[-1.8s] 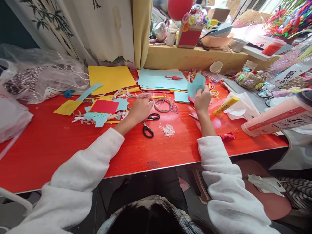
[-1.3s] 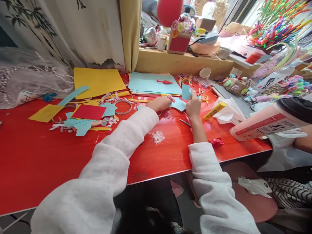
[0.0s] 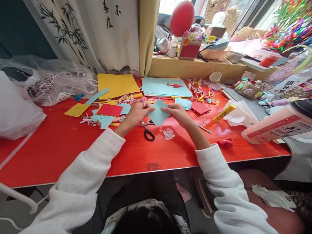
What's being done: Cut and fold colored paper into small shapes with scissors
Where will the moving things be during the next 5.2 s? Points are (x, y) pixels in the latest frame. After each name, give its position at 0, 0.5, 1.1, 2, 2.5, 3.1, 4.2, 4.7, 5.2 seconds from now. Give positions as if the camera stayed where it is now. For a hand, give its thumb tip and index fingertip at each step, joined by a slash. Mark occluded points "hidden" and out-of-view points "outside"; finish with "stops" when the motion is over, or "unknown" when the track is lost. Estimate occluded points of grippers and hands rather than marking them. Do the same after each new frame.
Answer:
light blue paper square: (158, 112) (175, 101) (154, 115) (155, 111) (161, 111) (155, 118) stops
black-handled scissors: (148, 129) (147, 123) (134, 111) stops
left hand: (155, 106)/(150, 112) (143, 120)/(146, 121) (147, 112)/(145, 107) (153, 110)/(154, 106) (154, 119)/(160, 112) (156, 112)/(153, 114) (155, 110)/(151, 115) (157, 114)/(153, 118) (157, 115)/(148, 121)
right hand: (165, 103)/(162, 106) (180, 100)/(178, 100) (157, 114)/(158, 109) (161, 107)/(157, 108) (162, 106)/(158, 106) (156, 113)/(153, 113) (156, 112)/(157, 119) stops

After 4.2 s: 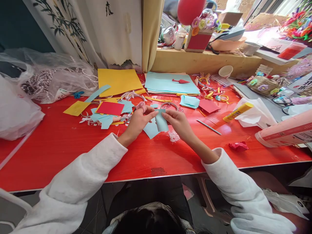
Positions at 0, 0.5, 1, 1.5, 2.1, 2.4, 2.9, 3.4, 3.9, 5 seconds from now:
left hand: (160, 110)/(155, 115) (162, 114)/(157, 118) (162, 115)/(152, 122) (166, 119)/(155, 123) (162, 111)/(155, 120) (157, 111)/(153, 117) (158, 108)/(152, 109) (158, 112)/(152, 116) (164, 115)/(156, 118) (164, 120)/(160, 120)
right hand: (161, 113)/(162, 119) (164, 111)/(166, 118) (163, 112)/(164, 119) (166, 109)/(168, 119) (165, 111)/(167, 120) (161, 114)/(163, 121) (161, 114)/(164, 122) (160, 115)/(161, 122) (162, 113)/(164, 121) (165, 109)/(168, 119)

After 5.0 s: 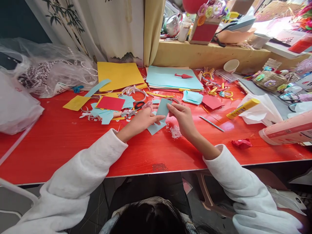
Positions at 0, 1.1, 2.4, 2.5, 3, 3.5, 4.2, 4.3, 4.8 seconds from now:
light blue paper square: (163, 110) (160, 111) (161, 119) (161, 119) (161, 121) stops
left hand: (166, 115)/(161, 116) (166, 117)/(164, 111) (162, 108)/(162, 110) (162, 110)/(164, 109) (164, 108)/(162, 112) (162, 110)/(162, 112) (162, 112)/(164, 111) (162, 113)/(163, 113) (164, 116)/(161, 119)
right hand: (167, 104)/(170, 114) (161, 109)/(166, 115) (167, 105)/(163, 113) (166, 105)/(163, 113) (163, 109)/(163, 113) stops

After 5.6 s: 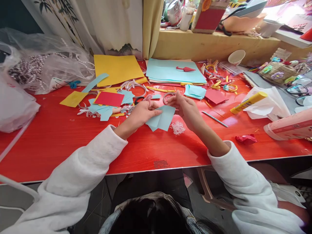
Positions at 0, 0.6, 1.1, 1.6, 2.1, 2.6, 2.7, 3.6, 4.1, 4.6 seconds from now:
light blue paper square: (163, 118) (163, 114) (162, 117) (160, 114) (161, 117) (161, 119) (160, 119) (159, 121) (159, 123) (160, 121)
left hand: (164, 111)/(161, 112) (165, 108)/(162, 107) (165, 104)/(164, 110) (161, 103)/(162, 106) (164, 106)/(163, 109) (163, 110)/(162, 111) (163, 111)/(162, 112) (161, 109)/(158, 115) (164, 108)/(161, 113) (164, 108)/(156, 115)
right hand: (174, 94)/(167, 104) (169, 97)/(159, 106) (161, 110)/(160, 114) (164, 105)/(160, 113) (163, 109)/(160, 114) (162, 114)/(160, 117) (162, 115)/(160, 117) (161, 117)/(162, 122) (161, 118)/(163, 122) (164, 115)/(164, 119)

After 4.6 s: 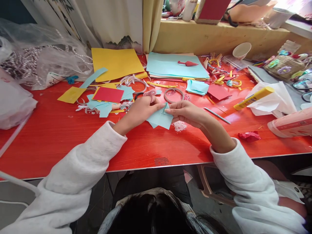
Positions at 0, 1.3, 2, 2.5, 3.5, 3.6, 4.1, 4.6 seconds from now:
light blue paper square: (161, 117) (160, 122) (159, 118) (162, 110) (162, 113) stops
right hand: (165, 111)/(165, 115) (159, 118)/(163, 120) (160, 110)/(160, 117) (166, 101)/(161, 108) (162, 106)/(166, 114) (161, 107)/(167, 115) (162, 106)/(163, 114) (162, 106)/(165, 112)

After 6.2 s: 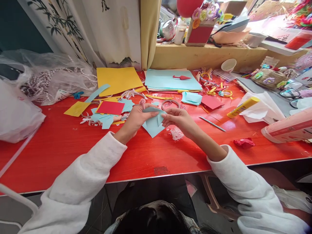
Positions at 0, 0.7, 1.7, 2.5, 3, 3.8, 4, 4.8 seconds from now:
light blue paper square: (154, 114) (155, 116) (156, 117) (157, 121) (159, 123) (162, 124) stops
left hand: (161, 112)/(159, 110) (162, 115)/(163, 110) (163, 112)/(162, 114) (160, 112)/(159, 118) (162, 115)/(161, 119) (164, 122)/(160, 125) (164, 124)/(160, 124) (162, 118)/(159, 116)

